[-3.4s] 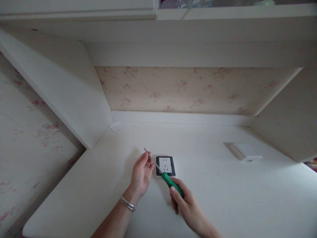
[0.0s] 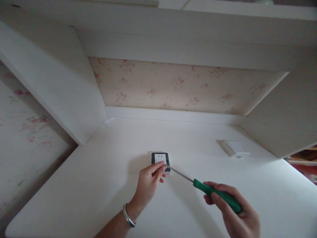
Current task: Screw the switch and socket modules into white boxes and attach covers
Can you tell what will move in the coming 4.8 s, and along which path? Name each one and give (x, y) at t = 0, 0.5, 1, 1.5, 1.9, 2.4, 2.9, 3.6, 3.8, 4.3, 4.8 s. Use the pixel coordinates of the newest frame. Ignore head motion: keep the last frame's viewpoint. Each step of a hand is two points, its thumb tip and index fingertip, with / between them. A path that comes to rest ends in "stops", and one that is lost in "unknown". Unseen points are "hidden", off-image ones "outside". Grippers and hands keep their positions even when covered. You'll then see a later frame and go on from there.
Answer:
green-handled screwdriver: (203, 187) (201, 189) (197, 193) (198, 169) (191, 158) (182, 149) (176, 145) (173, 150) (174, 146) stops
small metal screw: (165, 165) (166, 167) (166, 167) (169, 161) (170, 161) (168, 160) (166, 160) stops
left hand: (165, 167)/(165, 163) (164, 167)/(165, 163) (164, 167)/(165, 163) (169, 169)/(170, 160) (171, 170)/(171, 160) (169, 169)/(170, 160) (144, 160)/(145, 157) (160, 174)/(156, 151) stops
right hand: (214, 194)/(216, 190) (208, 197)/(210, 191) (204, 207)/(203, 202) (202, 174)/(203, 165) (192, 159)/(190, 154) (185, 148)/(181, 143) (178, 144)/(176, 140) (178, 150)/(173, 147) (179, 147)/(174, 145) stops

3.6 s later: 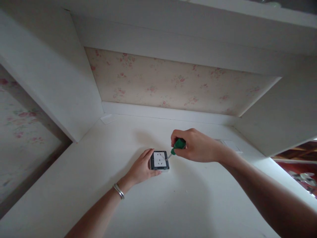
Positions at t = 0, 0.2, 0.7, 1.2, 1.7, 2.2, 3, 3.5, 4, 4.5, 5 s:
green-handled screwdriver: (175, 149) (176, 145) (176, 144) (176, 145) (176, 145) (176, 145) (175, 145) (174, 145) (169, 143) (167, 143) (172, 147)
right hand: (180, 148)/(175, 146) (180, 146)/(176, 143) (180, 143)/(175, 141) (179, 144)/(175, 142) (180, 144)/(176, 142) (179, 144)/(175, 142) (179, 144)/(175, 142) (173, 144)/(171, 138) (167, 139)/(171, 134) (167, 141)/(165, 133) (168, 143)/(176, 137)

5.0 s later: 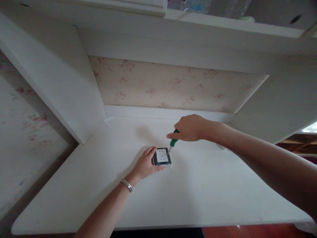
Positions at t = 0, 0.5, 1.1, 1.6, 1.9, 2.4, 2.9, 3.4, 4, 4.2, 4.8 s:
right hand: (170, 137)/(176, 133) (168, 140)/(167, 136) (170, 138)/(171, 130) (171, 138)/(172, 131) (171, 136)/(174, 129) (170, 140)/(169, 132) (169, 136)/(172, 129) (171, 137)/(175, 129) (171, 135)/(176, 130) (172, 137)/(171, 131) (172, 137)/(171, 131)

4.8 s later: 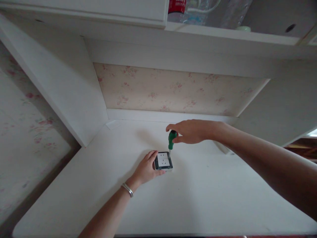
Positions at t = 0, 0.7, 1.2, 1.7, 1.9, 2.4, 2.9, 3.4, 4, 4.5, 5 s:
green-handled screwdriver: (171, 143) (176, 142) (175, 143) (174, 143) (175, 143) (175, 143) (175, 142) (187, 130) (198, 154) (194, 155) (194, 154)
white square cover frame: (112, 124) (112, 124) (112, 124) (112, 124) (112, 124) (112, 124) (112, 124) (112, 124) (112, 124) (116, 123) (139, 136)
left hand: (164, 172)/(159, 151) (165, 172)/(159, 151) (164, 172)/(159, 151) (164, 172)/(159, 151) (164, 172)/(159, 151) (165, 172)/(159, 151) (164, 172)/(159, 151) (154, 159)/(152, 144) (114, 129)/(113, 129) (113, 129)/(115, 129) (131, 140)/(132, 142)
right hand: (173, 141)/(173, 135) (177, 139)/(182, 133) (174, 140)/(179, 135) (174, 140)/(177, 134) (173, 141)/(179, 134) (171, 139)/(180, 133) (171, 138)/(181, 134) (194, 127)/(194, 129) (203, 159)/(204, 159) (198, 161)/(200, 159) (202, 158)/(203, 157)

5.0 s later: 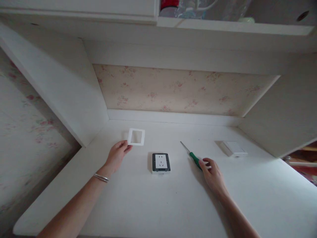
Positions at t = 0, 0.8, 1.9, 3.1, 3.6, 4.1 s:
white square cover frame: (136, 137) (157, 151) (161, 160) (161, 161) (162, 159) (157, 160)
left hand: (128, 141)/(130, 143) (148, 156)/(148, 157) (152, 162)/(152, 164) (154, 167)/(156, 156) (156, 168)/(154, 153) (150, 159)/(152, 155)
right hand: (201, 162)/(203, 160) (189, 166)/(190, 158) (166, 172)/(166, 151) (167, 174)/(166, 153) (168, 171)/(168, 150) (169, 163)/(168, 153)

